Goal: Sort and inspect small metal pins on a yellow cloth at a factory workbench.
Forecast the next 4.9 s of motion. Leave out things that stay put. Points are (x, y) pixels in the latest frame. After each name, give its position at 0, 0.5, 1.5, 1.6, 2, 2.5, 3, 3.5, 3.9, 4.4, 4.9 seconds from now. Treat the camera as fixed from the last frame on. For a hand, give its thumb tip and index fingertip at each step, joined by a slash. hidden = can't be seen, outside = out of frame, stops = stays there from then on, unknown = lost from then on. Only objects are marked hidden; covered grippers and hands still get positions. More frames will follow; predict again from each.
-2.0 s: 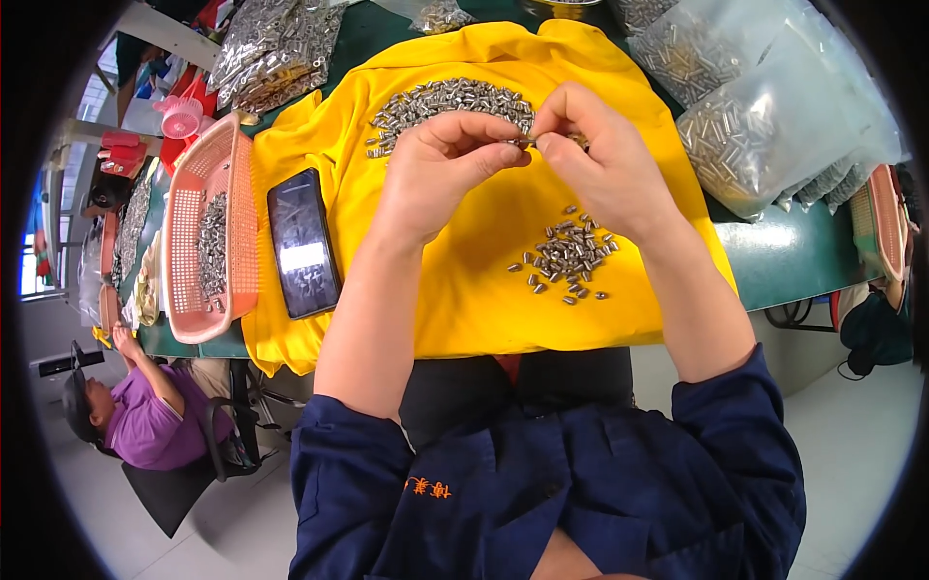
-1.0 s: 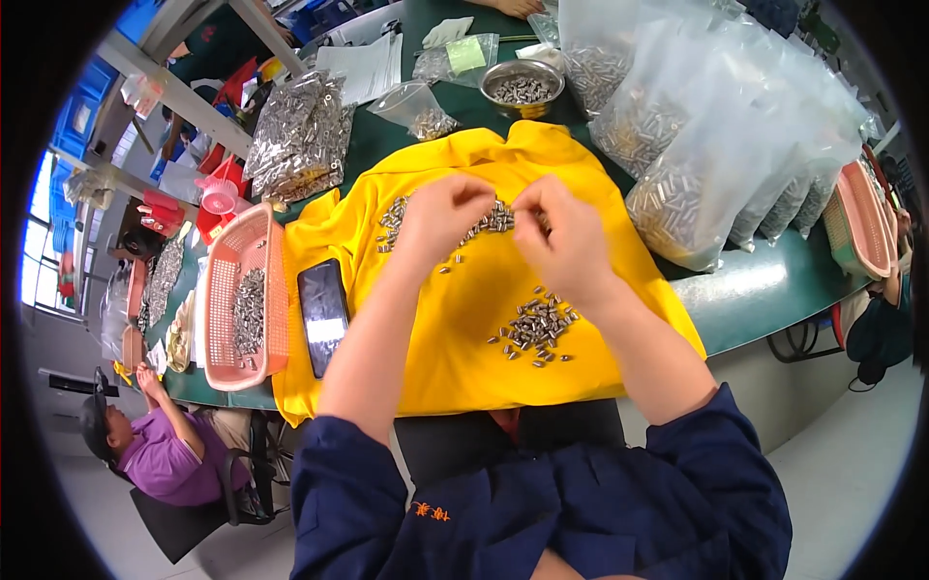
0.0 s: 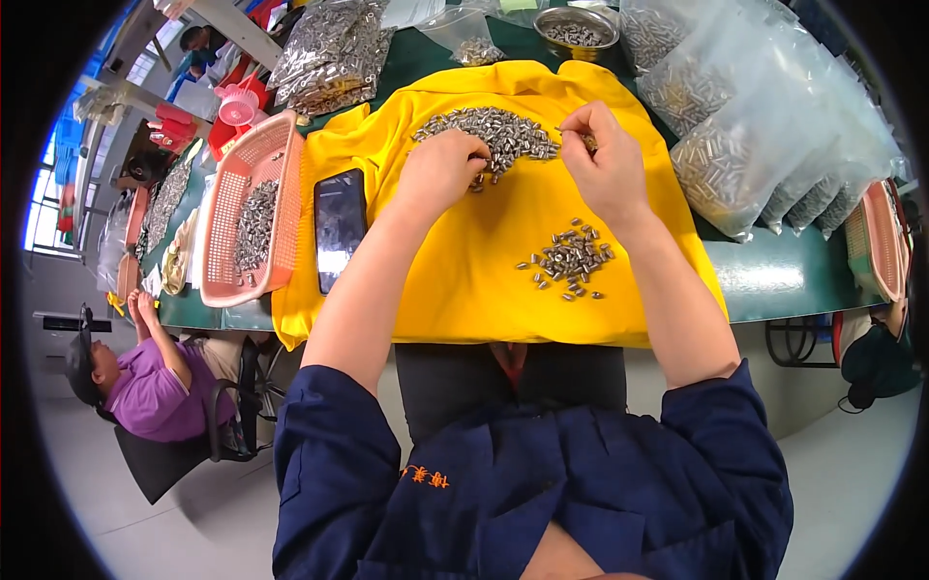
small brass gauge tool: (586, 141) (583, 149) (562, 172) (565, 171) (587, 151) (578, 158) (574, 164) (570, 171) (567, 167) (611, 139) (588, 147)
few small metal pins: (480, 162) (517, 144) (534, 171) (535, 169) (520, 152) (531, 161) (532, 160) (534, 168) (536, 164) (577, 221) hidden
left hand: (480, 161)/(482, 152) (503, 144)/(509, 136) (526, 172)/(531, 163) (525, 171)/(530, 163) (506, 161)/(516, 149) (519, 164)/(525, 154) (515, 162)/(522, 151) (522, 166)/(529, 159) (523, 166)/(527, 157) (544, 220)/(558, 199) (484, 185)/(486, 177)
right hand: (568, 135)/(571, 130) (560, 147)/(561, 140) (550, 169)/(551, 163) (550, 169)/(551, 164) (573, 145)/(574, 138) (557, 158)/(557, 154) unknown

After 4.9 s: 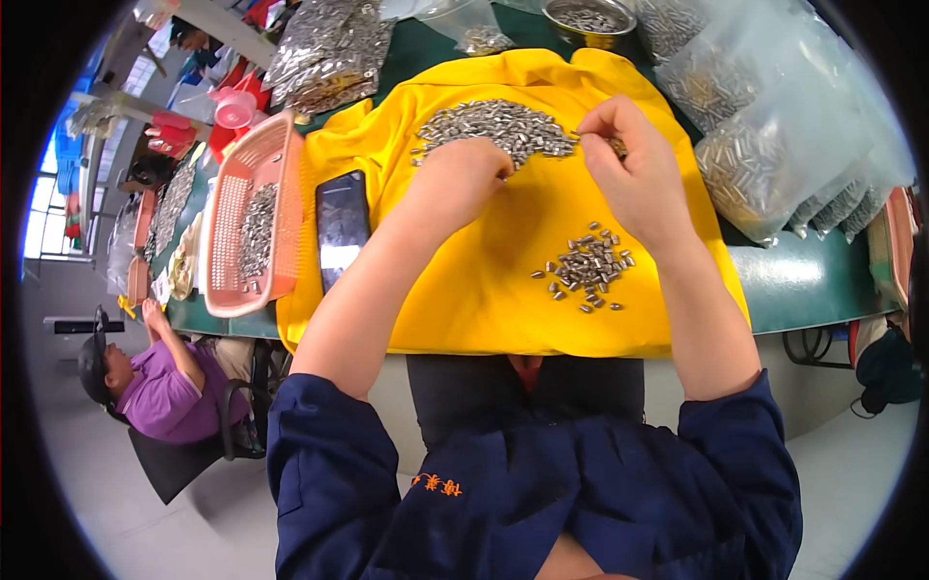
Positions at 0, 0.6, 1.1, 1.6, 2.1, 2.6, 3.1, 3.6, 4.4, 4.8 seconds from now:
small brass gauge tool: (614, 146) (619, 148) (609, 159) (605, 162) (594, 169) (604, 155) (605, 158) (598, 162) (632, 131) (621, 136)
left hand: (501, 183)/(503, 173) (517, 172)/(520, 167) (545, 153)/(553, 147) (543, 157)/(551, 148) (552, 165)/(558, 156) (540, 159)/(546, 147) (542, 150)/(551, 140) (551, 159)/(556, 152) (552, 186)/(569, 171) (505, 175)/(513, 167)
right hand: (597, 139)/(595, 131) (593, 142)/(591, 135) (587, 153)/(585, 146) (581, 160)/(579, 155) (576, 165)/(580, 160) (586, 150)/(587, 144) (580, 155)/(578, 150) (578, 162)/(579, 155) (608, 124)/(610, 117) (596, 130)/(599, 125)

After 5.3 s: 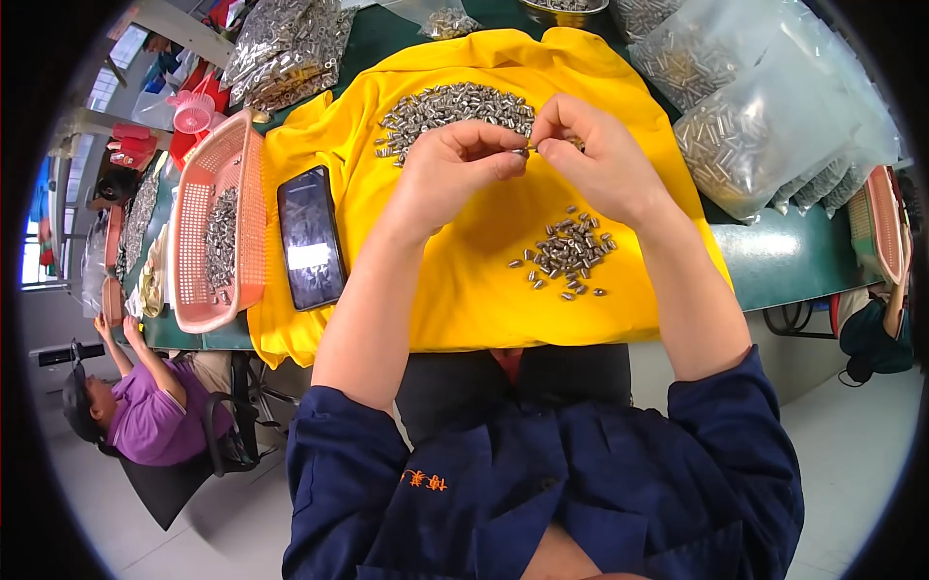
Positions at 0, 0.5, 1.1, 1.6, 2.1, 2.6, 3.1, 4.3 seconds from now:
small brass gauge tool: (572, 142) (552, 157) (572, 142) (569, 142) (559, 152) (604, 113) (595, 120) (551, 155)
left hand: (514, 159)/(521, 144) (515, 161)/(517, 148) (505, 147)/(514, 136) (501, 145)/(513, 131) (511, 149)/(518, 139) (527, 188)/(540, 171) (496, 160)/(494, 148) (513, 155)/(520, 144)
right hand: (549, 146)/(545, 141) (539, 156)/(536, 152) (549, 141)/(548, 137) (543, 145)/(541, 139) (538, 151)/(539, 145) (576, 110)/(573, 107) (566, 115)/(564, 112) (536, 154)/(540, 150)

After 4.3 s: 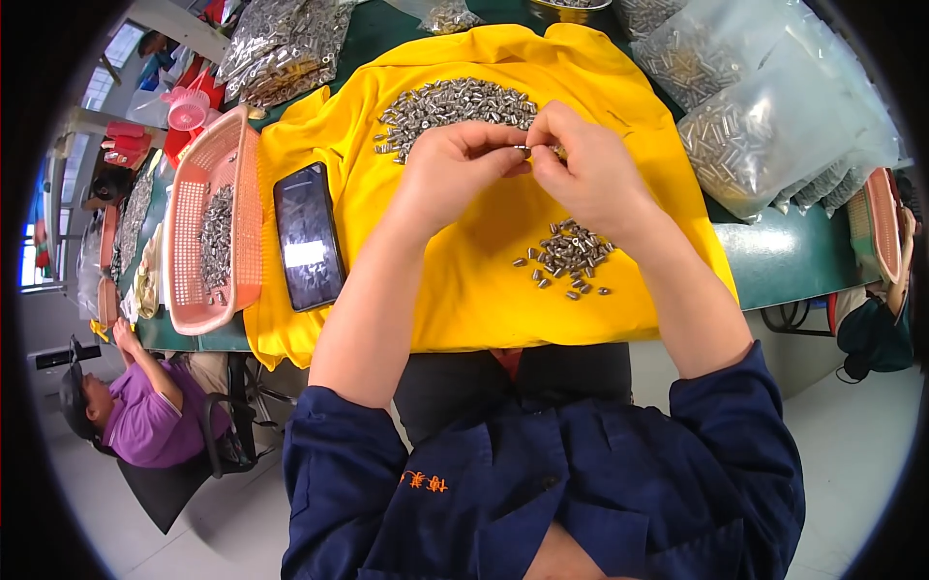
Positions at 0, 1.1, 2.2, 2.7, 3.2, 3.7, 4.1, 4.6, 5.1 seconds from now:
small brass gauge tool: (556, 151) (571, 144) (579, 140) (562, 147) (555, 152) (564, 133) (583, 132) (602, 126) (587, 121)
left hand: (516, 150)/(524, 139) (512, 144)/(517, 131) (512, 143)/(516, 133) (516, 147)/(519, 136) (524, 165)/(522, 157) (464, 156)/(476, 144) (513, 97)/(520, 88) (466, 5)/outside (424, 171)/(426, 160)
right hand: (540, 150)/(544, 145) (544, 146)/(546, 140) (550, 139)/(550, 135) (541, 146)/(545, 140) (541, 153)/(540, 146) (551, 130)/(550, 121) (562, 125)/(566, 114) (581, 114)/(589, 103) (563, 108)/(563, 101)

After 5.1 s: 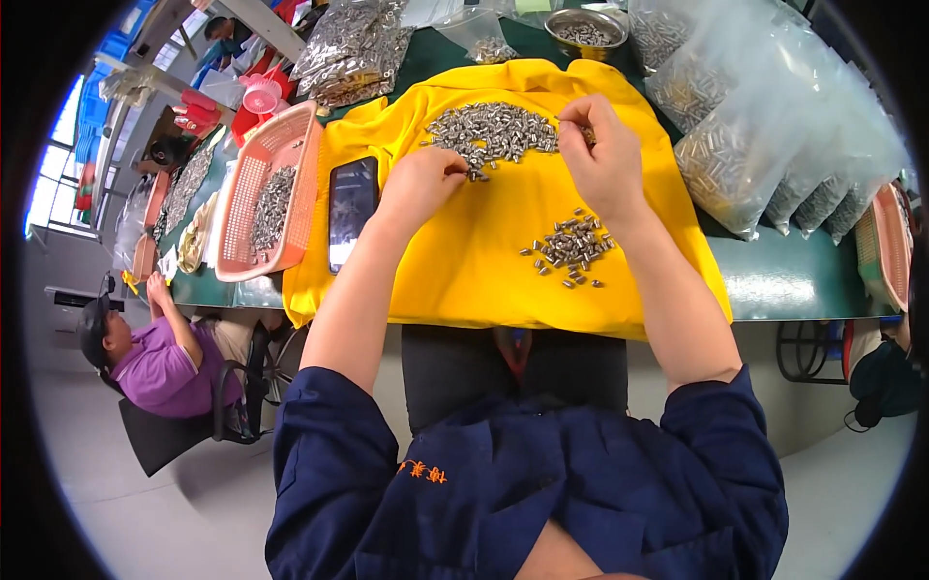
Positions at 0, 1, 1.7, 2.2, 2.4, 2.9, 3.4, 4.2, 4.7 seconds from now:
small brass gauge tool: (586, 136) (579, 156) (569, 160) (586, 147) (579, 151) (576, 158) (588, 121) (577, 125) (579, 155)
few small metal pins: (470, 171) (543, 161) (543, 161) (537, 155) (534, 148) (544, 156) hidden hidden hidden
left hand: (458, 176)/(461, 168) (535, 163)/(542, 155) (534, 164)/(539, 154) (528, 157)/(535, 147) (525, 153)/(531, 141) (530, 154)/(537, 146) (544, 183)/(551, 175) (487, 180)/(489, 175) (528, 159)/(532, 151)
right hand: (567, 126)/(568, 120) (554, 156)/(553, 154) (551, 157)/(553, 153) (562, 145)/(561, 142) (557, 149)/(557, 146) (556, 156)/(556, 151) (582, 125)/(581, 124) (573, 125)/(573, 124) (559, 155)/(556, 151)

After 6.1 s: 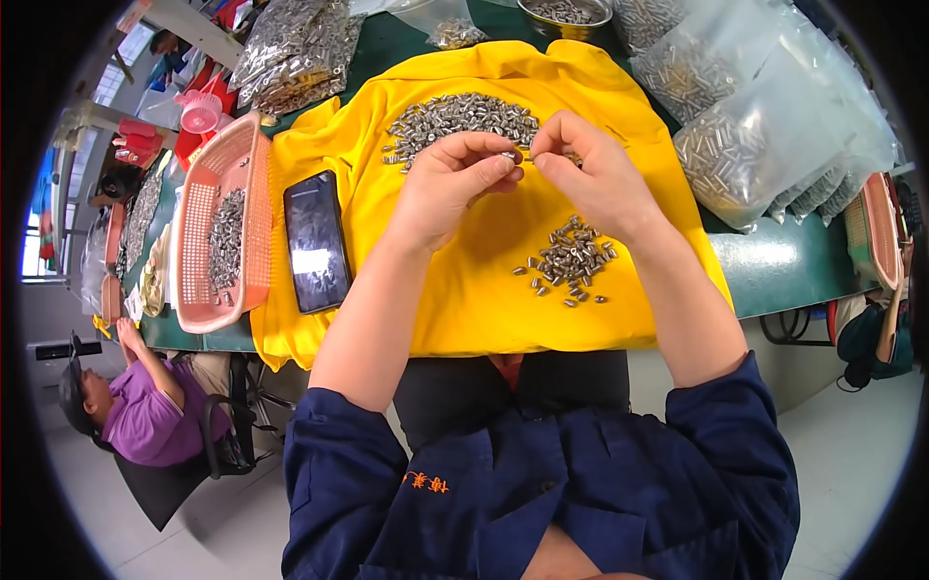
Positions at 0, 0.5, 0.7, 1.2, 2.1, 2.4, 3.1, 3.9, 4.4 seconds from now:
small brass gauge tool: (569, 158) (569, 162) (564, 167) (575, 119) (589, 138) (575, 159) (556, 164) (571, 160) (545, 158)
left hand: (501, 158)/(507, 144) (508, 162)/(515, 150) (512, 166)/(518, 155) (539, 205)/(546, 192) (483, 169)/(486, 162) (518, 170)/(522, 157) (504, 170)/(507, 159) (507, 162)/(515, 149) (517, 160)/(521, 148)
right hand: (544, 158)/(543, 154) (543, 163)/(541, 158) (541, 165)/(541, 162) (574, 123)/(570, 121) (558, 136)/(558, 134) (550, 160)/(546, 156) (545, 161)/(547, 155) (543, 158)/(539, 153) (540, 158)/(539, 156)

